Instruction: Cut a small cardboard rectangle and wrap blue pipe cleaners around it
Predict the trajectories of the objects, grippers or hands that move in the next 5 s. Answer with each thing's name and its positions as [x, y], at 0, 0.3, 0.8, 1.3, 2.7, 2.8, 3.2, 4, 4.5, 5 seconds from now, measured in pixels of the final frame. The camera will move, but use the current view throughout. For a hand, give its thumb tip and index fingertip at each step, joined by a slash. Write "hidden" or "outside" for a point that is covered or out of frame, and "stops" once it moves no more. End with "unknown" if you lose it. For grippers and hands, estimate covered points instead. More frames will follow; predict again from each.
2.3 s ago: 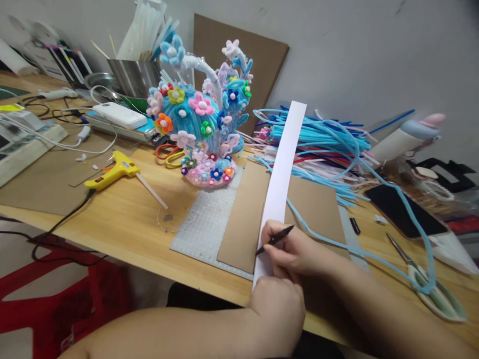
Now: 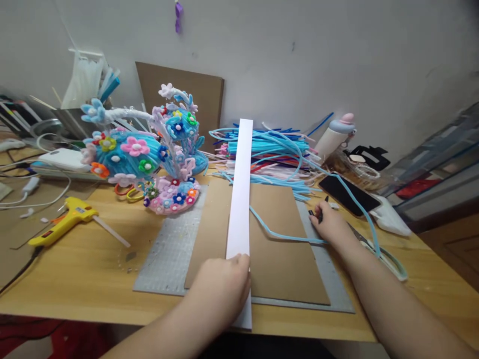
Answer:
black pen: [322, 210] [335, 215] [287, 263] [320, 282] hidden hidden hidden hidden hidden hidden
black pen cap: [311, 214] [311, 215] [259, 269] [248, 269] hidden hidden hidden hidden hidden hidden
black utility knife: hidden hidden hidden hidden hidden hidden hidden [262, 270] [296, 255] [293, 244]
left hand: [243, 272]/[241, 275] [242, 276]/[242, 277] [257, 282]/[253, 275] [241, 278]/[245, 270] [132, 178]/[124, 177] unknown
right hand: [310, 217]/[317, 213] [310, 220]/[322, 216] [266, 270]/[276, 268] [333, 257]/[297, 281] [260, 290]/[252, 276] [263, 289]/[255, 276] [269, 285]/[260, 278] [265, 283]/[249, 250] [300, 260]/[282, 239] [296, 268]/[284, 244]

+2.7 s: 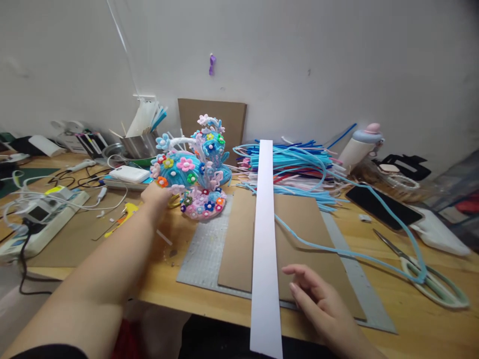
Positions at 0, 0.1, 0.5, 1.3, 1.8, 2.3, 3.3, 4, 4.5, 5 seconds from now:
long white strip: [265, 227] [265, 227] [265, 227] [265, 227] [265, 225] [264, 224] [267, 221] stops
black utility knife: hidden hidden hidden [293, 262] [325, 259] [321, 246] [272, 218] [258, 240] [257, 240] [265, 225]
right hand: [290, 287]/[281, 275] [293, 286]/[284, 276] [299, 283]/[289, 278] [296, 271]/[280, 245] [329, 262]/[309, 244] [325, 269]/[312, 247] [273, 234]/[268, 222] [272, 243]/[257, 228] [274, 244]/[257, 232] [266, 236]/[262, 231]

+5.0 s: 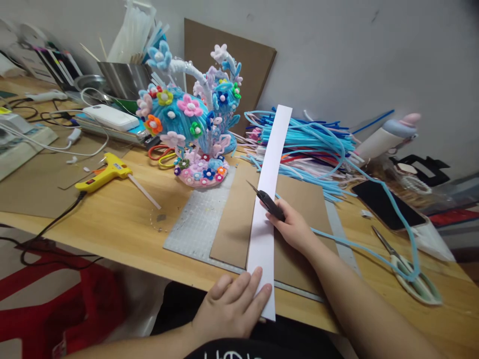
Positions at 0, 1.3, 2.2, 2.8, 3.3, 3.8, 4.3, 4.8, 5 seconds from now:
black utility knife: [269, 203] [269, 204] [269, 204] [268, 201] [269, 200] [270, 192] [293, 197] [328, 189] [336, 202]
left hand: [263, 314]/[270, 287] [259, 307]/[270, 286] [258, 305]/[270, 286] [260, 276]/[265, 278] [278, 261]/[280, 241] [271, 254]/[276, 230] [277, 270]/[278, 242] [272, 273]/[278, 248] [274, 272]/[277, 250]
right hand: [268, 215]/[264, 209] [269, 215]/[267, 211] [269, 215]/[266, 210] [269, 213]/[264, 206] [268, 212]/[263, 204] [268, 208]/[263, 202] [299, 202]/[284, 206] [372, 213]/[307, 189] [343, 201]/[322, 197]

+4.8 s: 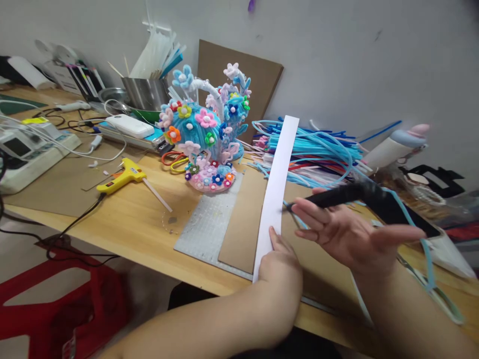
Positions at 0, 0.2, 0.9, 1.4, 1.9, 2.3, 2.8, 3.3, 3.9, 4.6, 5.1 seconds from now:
black utility knife: [335, 196] [344, 209] [289, 206] [274, 213] [264, 222] [265, 224] [266, 224] [265, 225] [266, 223] [266, 221] [268, 217]
left hand: [279, 279]/[285, 255] [281, 278]/[285, 256] [287, 267]/[287, 241] [289, 263]/[290, 240] [290, 269]/[289, 253] [291, 275]/[293, 258] [288, 276]/[288, 260] [290, 275]/[288, 261] [289, 273]/[287, 260] [284, 264]/[283, 257] [286, 266]/[285, 253]
right hand: [379, 220]/[315, 196] [351, 208]/[330, 204] [285, 199]/[282, 201] [271, 202]/[269, 206] [253, 219]/[260, 220] [254, 221]/[261, 222] [255, 220]/[262, 222] [253, 220]/[261, 221] [254, 218]/[261, 219] [254, 216]/[261, 216] [256, 213]/[264, 213]

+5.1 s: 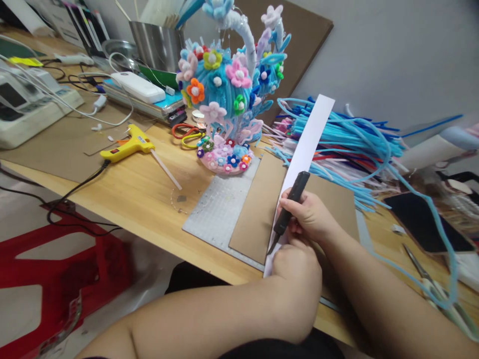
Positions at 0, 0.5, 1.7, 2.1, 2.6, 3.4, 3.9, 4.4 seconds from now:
black utility knife: [290, 207] [296, 196] [288, 206] [288, 203] [287, 200] [288, 194] [290, 189] [294, 179]
left hand: [300, 260]/[298, 247] [300, 257]/[307, 236] [300, 266]/[302, 250] [298, 258]/[296, 244] [300, 256]/[297, 240] [300, 256]/[302, 234] [303, 255]/[302, 233] [301, 256]/[303, 238]
right hand: [277, 201]/[283, 202] [285, 190]/[291, 194] [272, 217]/[281, 205] [272, 212]/[282, 201] [273, 207]/[281, 198] [274, 199]/[284, 193] [276, 194]/[285, 188] [279, 184]/[287, 178]

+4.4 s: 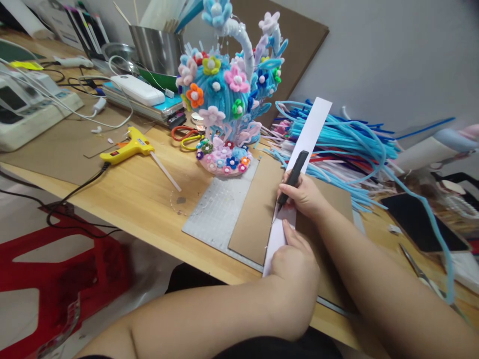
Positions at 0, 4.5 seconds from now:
black utility knife: [292, 181] [303, 258]
left hand: [300, 257]/[302, 239] [320, 224]/[316, 216]
right hand: [278, 186]/[286, 180] [280, 235]/[292, 244]

